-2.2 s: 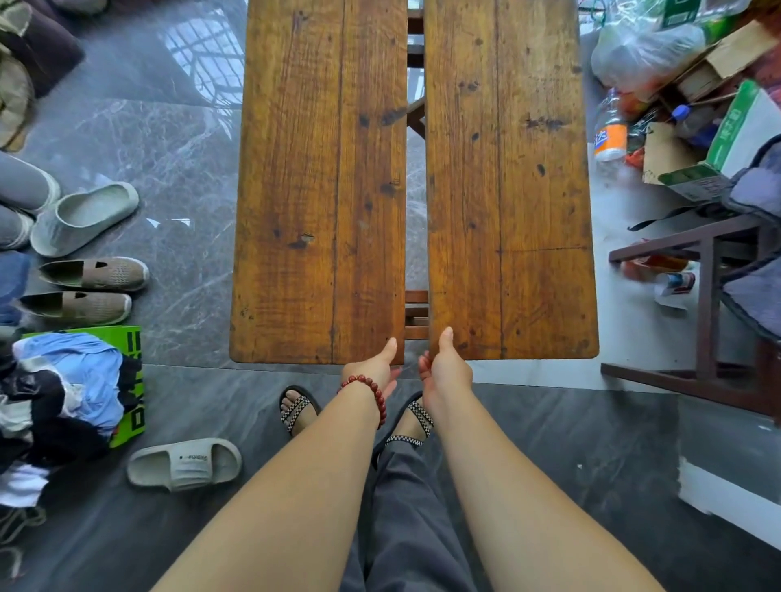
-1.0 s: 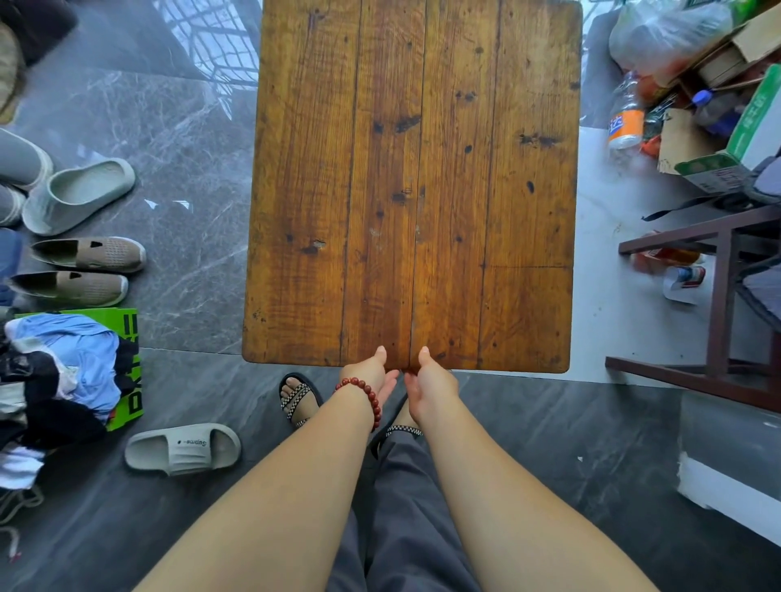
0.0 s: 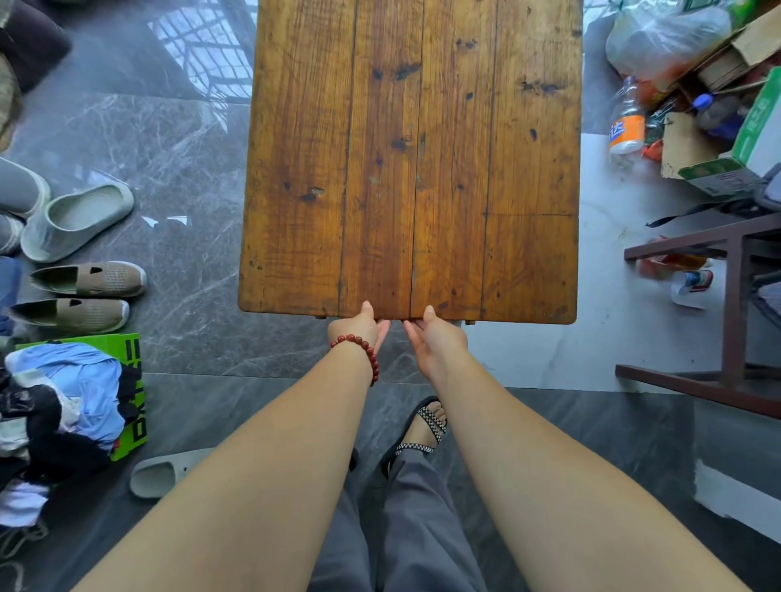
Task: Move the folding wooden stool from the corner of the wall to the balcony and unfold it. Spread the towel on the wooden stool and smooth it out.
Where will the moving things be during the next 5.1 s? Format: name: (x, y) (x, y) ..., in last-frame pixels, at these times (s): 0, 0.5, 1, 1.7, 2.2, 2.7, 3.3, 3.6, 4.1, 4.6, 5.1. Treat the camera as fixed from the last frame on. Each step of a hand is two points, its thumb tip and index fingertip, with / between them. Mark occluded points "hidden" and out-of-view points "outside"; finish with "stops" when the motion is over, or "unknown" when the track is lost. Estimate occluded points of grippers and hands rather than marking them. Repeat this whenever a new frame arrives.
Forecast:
folding wooden stool: (416, 122) (417, 121) (381, 73) stops
left hand: (370, 304)/(376, 321) (372, 305)/(373, 322) (383, 308)/(381, 316) (384, 220)/(382, 202) unknown
right hand: (424, 307)/(419, 319) (420, 306)/(412, 317) (409, 312)/(406, 323) (410, 235)/(410, 217) unknown

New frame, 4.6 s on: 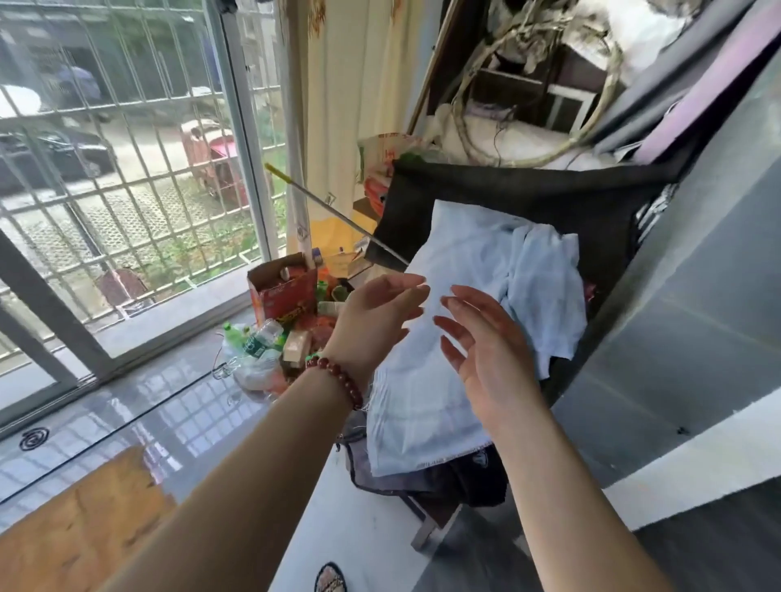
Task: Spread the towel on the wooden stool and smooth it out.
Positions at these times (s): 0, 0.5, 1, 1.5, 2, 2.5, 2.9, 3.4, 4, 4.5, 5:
light blue towel: (451, 336) (451, 336) (451, 336) (451, 336) (497, 312) (466, 314) (430, 325) (407, 357) (464, 396) (450, 445) (361, 580)
left hand: (424, 285)/(429, 283) (472, 220)/(477, 219) (507, 222)/(512, 219) (534, 242)/(521, 232) (528, 256)/(526, 257) (483, 236)/(467, 249) (439, 257)/(426, 260) (407, 288)/(397, 282) (500, 330)/(456, 327) (460, 405)/(441, 409) outside
right hand: (446, 300)/(447, 290) (487, 217)/(487, 211) (525, 218)/(528, 212) (541, 236)/(550, 230) (541, 243)/(569, 236) (488, 231)/(488, 235) (442, 246)/(443, 246) (409, 275)/(406, 277) (480, 322)/(474, 324) (441, 377)/(444, 372) outside/(276, 580)

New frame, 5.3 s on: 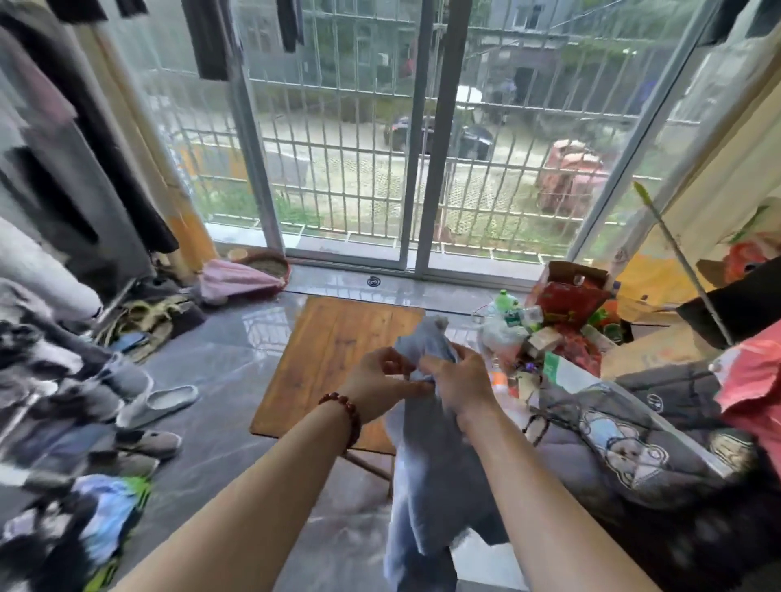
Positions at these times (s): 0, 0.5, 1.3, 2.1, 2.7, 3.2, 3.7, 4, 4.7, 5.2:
light blue towel: (433, 458) (292, 455) (291, 327) (295, 304) (275, 307) (261, 301) (256, 311) (271, 322) (349, 396) (380, 436)
left hand: (436, 388)/(414, 372) (273, 382)/(261, 371) (288, 255)/(289, 239) (293, 247)/(296, 250) (281, 250)/(278, 239) (268, 242)/(273, 231) (276, 255)/(291, 257) (289, 258)/(295, 259) (373, 329)/(383, 307) (376, 341)/(394, 340)
right hand: (419, 363)/(421, 360) (271, 360)/(270, 357) (295, 248)/(300, 241) (319, 246)/(314, 239) (313, 259)/(310, 256) (304, 246)/(296, 235) (287, 254)/(282, 238) (301, 280)/(310, 274) (414, 325)/(403, 309) (397, 347)/(396, 322)

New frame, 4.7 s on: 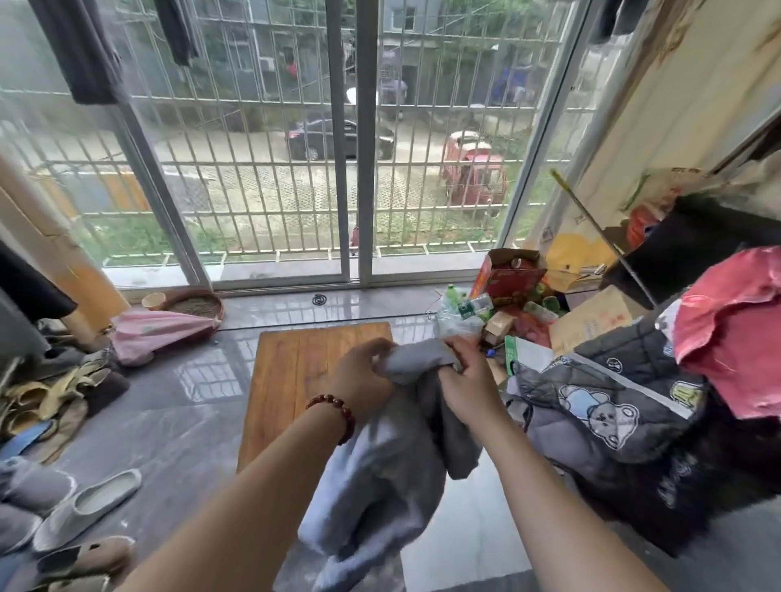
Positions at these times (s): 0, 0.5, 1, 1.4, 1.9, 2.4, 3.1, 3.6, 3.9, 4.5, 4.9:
light blue towel: (388, 464) (445, 508) (402, 489) (402, 503) (414, 512) (386, 497) (376, 507) (372, 489) (367, 487) (360, 480) (339, 443)
left hand: (400, 381)/(405, 354) (411, 397)/(429, 390) (373, 389)/(388, 386) (387, 407)/(393, 376) (391, 398)/(397, 401) (384, 379)/(388, 380) (392, 402)/(391, 402) (363, 385)/(355, 379) (355, 388)/(347, 379) (349, 398)/(340, 379) (311, 334)/(304, 335)
right hand: (442, 366)/(427, 351) (438, 399)/(433, 371) (429, 420)/(434, 402) (416, 400)/(417, 403) (414, 423)/(427, 424) (431, 422)/(435, 421) (409, 460)/(415, 448) (427, 417)/(425, 423) (415, 449)/(421, 441) (417, 432)/(411, 449) (408, 357)/(397, 368)

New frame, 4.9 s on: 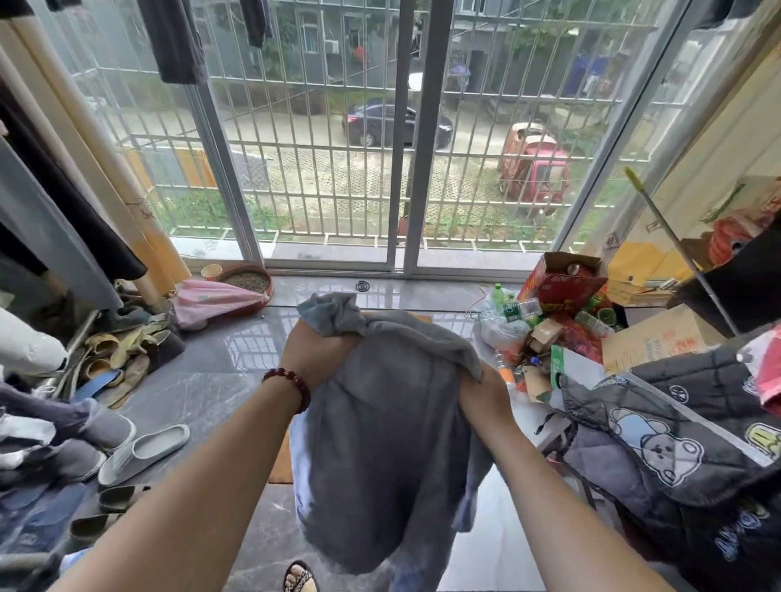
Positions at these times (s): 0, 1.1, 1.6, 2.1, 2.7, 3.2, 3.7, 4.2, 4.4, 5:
light blue towel: (384, 439) (315, 322) (341, 311) (348, 341) (348, 367) (350, 371) (354, 371) (359, 350) (361, 348) (366, 363)
left hand: (366, 327)/(359, 327) (312, 250)/(306, 244) (340, 266)/(335, 263) (346, 301)/(338, 288) (348, 356)/(346, 350) (359, 364)/(353, 363) (361, 365)/(353, 366) (388, 344)/(389, 351) (396, 341)/(400, 332) (360, 360)/(362, 357)
right hand: (460, 361)/(446, 371) (385, 278)/(377, 279) (380, 269)/(376, 268) (363, 298)/(371, 290) (355, 351)/(359, 341) (361, 368)/(369, 362) (366, 364)/(378, 350) (405, 329)/(403, 329) (406, 323)/(411, 313) (378, 350)/(383, 344)

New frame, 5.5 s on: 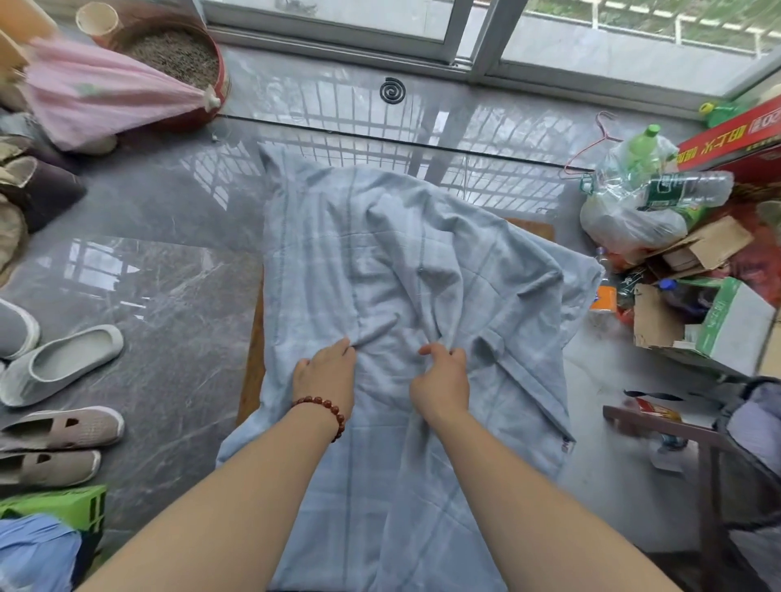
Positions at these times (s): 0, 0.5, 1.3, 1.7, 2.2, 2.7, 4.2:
light blue towel: (397, 372) (372, 375) (378, 371) (372, 367) (361, 364) (374, 366) (402, 357)
left hand: (334, 373)/(352, 344) (286, 376)/(289, 360) (288, 359)/(284, 357) (270, 341)/(257, 342) (248, 343)/(217, 296) (374, 362)/(379, 325) (468, 359)/(469, 334)
right hand: (429, 378)/(420, 351) (411, 361)/(422, 322) (291, 365)/(312, 342) (321, 352)/(343, 328) (330, 366)/(329, 336) (397, 344)/(398, 328) (511, 353)/(538, 321)

